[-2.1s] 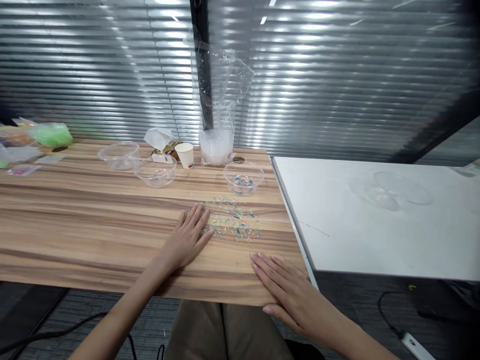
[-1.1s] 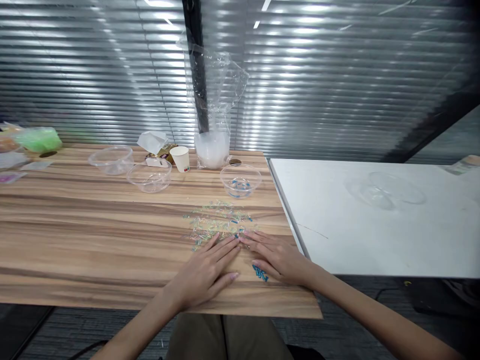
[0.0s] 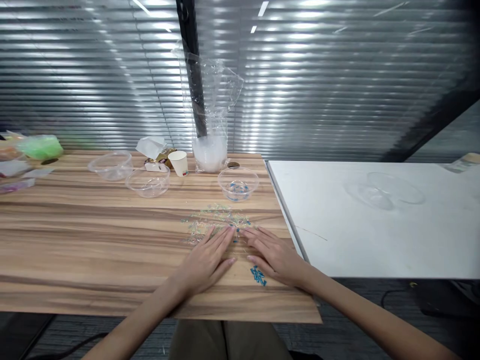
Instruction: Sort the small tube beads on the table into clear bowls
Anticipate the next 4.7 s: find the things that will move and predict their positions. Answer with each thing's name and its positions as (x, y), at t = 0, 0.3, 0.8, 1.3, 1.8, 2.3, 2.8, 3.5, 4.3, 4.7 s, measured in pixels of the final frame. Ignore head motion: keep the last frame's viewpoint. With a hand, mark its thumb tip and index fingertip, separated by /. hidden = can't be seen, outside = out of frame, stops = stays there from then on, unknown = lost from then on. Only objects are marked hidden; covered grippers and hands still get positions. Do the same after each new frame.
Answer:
left hand: (235, 262)/(239, 231) (235, 260)/(241, 233) (237, 255)/(242, 226) (240, 254)/(243, 228) (243, 248)/(245, 222) (239, 253)/(243, 227) (242, 257)/(249, 233) (249, 298)/(253, 259) (237, 306)/(247, 270) (253, 312)/(257, 269)
right hand: (251, 256)/(241, 242) (254, 256)/(244, 242) (247, 252)/(238, 230) (248, 245)/(240, 227) (249, 246)/(242, 226) (251, 242)/(244, 225) (256, 241)/(251, 228) (252, 244)/(245, 232) (251, 240)/(244, 231) (274, 279)/(257, 262)

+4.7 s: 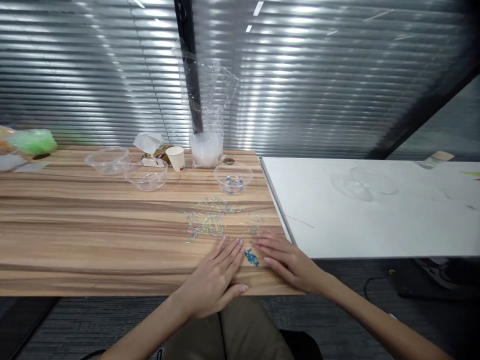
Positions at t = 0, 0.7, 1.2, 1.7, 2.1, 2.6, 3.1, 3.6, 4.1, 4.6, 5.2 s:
clear plastic bowl with blue beads: (233, 179) (234, 180) (241, 183) (264, 213) (292, 348) (253, 315) (208, 276) (12, 220) outside stops
pile of blue tube beads: (251, 258) (251, 258) (251, 258) (251, 258) (243, 262) (232, 267) (218, 273) (52, 221) outside stops
pale iridescent tube beads: (210, 218) (210, 218) (210, 218) (210, 218) (210, 218) (210, 218) (210, 218) (210, 218) (210, 218) (215, 220) (198, 222)
left hand: (246, 290)/(250, 253) (245, 297)/(251, 256) (255, 294)/(261, 256) (252, 282)/(257, 248) (267, 280)/(270, 253) (274, 356)/(288, 337) (200, 326)/(220, 316) (40, 215)/(39, 223) (87, 183)/(77, 172) (202, 210)/(199, 196) (190, 210)/(195, 197)
right hand: (265, 262)/(251, 247) (246, 191)/(240, 180) (253, 197)/(249, 200) (290, 241)/(279, 237) outside unknown

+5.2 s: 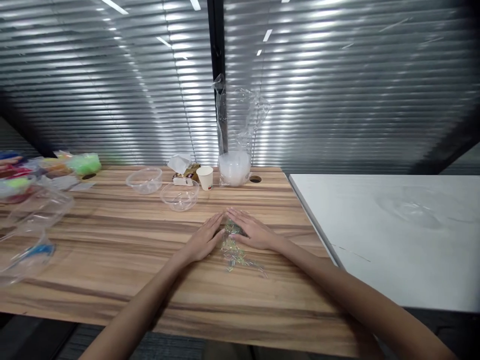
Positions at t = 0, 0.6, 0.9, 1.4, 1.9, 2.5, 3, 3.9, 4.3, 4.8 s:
left hand: (224, 232)/(226, 216) (210, 221)/(214, 218) (212, 225)/(211, 227) (214, 225)/(209, 230) (212, 240)/(207, 237) (209, 230)/(207, 232) (210, 232)/(210, 231) (213, 231)/(210, 231) (211, 231)/(210, 227) (210, 227)/(211, 229)
right hand: (230, 238)/(225, 214) (234, 238)/(225, 225) (239, 228)/(230, 220) (244, 222)/(232, 217) (241, 222)/(231, 215) (241, 222)/(230, 216) (240, 223)/(229, 219) stops

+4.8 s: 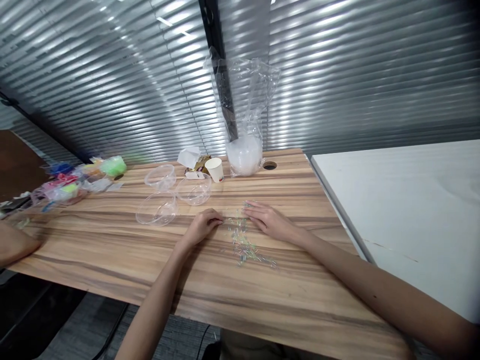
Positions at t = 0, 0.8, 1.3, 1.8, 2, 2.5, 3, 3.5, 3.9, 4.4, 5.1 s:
pale iridescent tube beads: (242, 241) (242, 241) (242, 241) (248, 233) (247, 232) (248, 235) (245, 243) (246, 243) (249, 240) stops
left hand: (222, 220)/(224, 222) (222, 219)/(225, 223) (222, 216)/(224, 219) (220, 213)/(221, 215) (217, 211)/(219, 210) (223, 215)/(225, 214) (223, 214)/(224, 213) (223, 212)/(224, 211) (220, 211)/(225, 211) (227, 216)/(230, 217) (226, 218)/(231, 216)
right hand: (252, 219)/(240, 216) (251, 219)/(240, 216) (252, 215)/(242, 213) (259, 195)/(254, 194) (250, 197)/(244, 197) (249, 200)/(243, 201) (237, 239)/(228, 219) (247, 238)/(237, 218) (261, 228)/(250, 209) (249, 218)/(241, 213) (254, 211)/(246, 211)

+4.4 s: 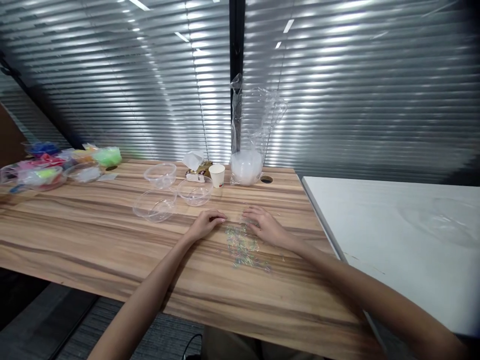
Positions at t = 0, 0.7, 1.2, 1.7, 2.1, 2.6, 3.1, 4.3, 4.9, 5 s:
empty clear plastic bowl: (195, 192) (195, 192) (195, 192) (195, 192) (198, 192) (249, 205) (257, 193) (271, 254) (303, 290) (309, 293)
left hand: (225, 219)/(228, 220) (226, 220)/(231, 218) (222, 216)/(227, 218) (192, 186)/(193, 185) (204, 196)/(203, 195) (232, 214)/(238, 208) (220, 233)/(226, 233) (232, 247)/(238, 239) (221, 239)/(228, 240) (221, 237)/(229, 239)
right hand: (246, 223)/(239, 217) (252, 217)/(245, 216) (251, 219)/(244, 218) (256, 215)/(248, 214) (263, 209)/(255, 208) (257, 211)/(256, 210) (267, 206)/(264, 204) (294, 295)/(283, 282) (333, 354)/(322, 337) (340, 356)/(330, 337)

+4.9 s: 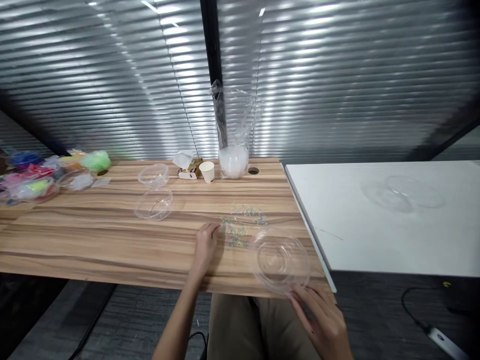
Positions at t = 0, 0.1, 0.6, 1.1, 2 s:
empty clear plastic bowl: (280, 261) (284, 263) (293, 275) (289, 249) (287, 244)
right hand: (297, 298)/(290, 289) (302, 299)/(295, 288) (310, 314)/(303, 305) (306, 283)/(310, 262) (298, 276)/(308, 253)

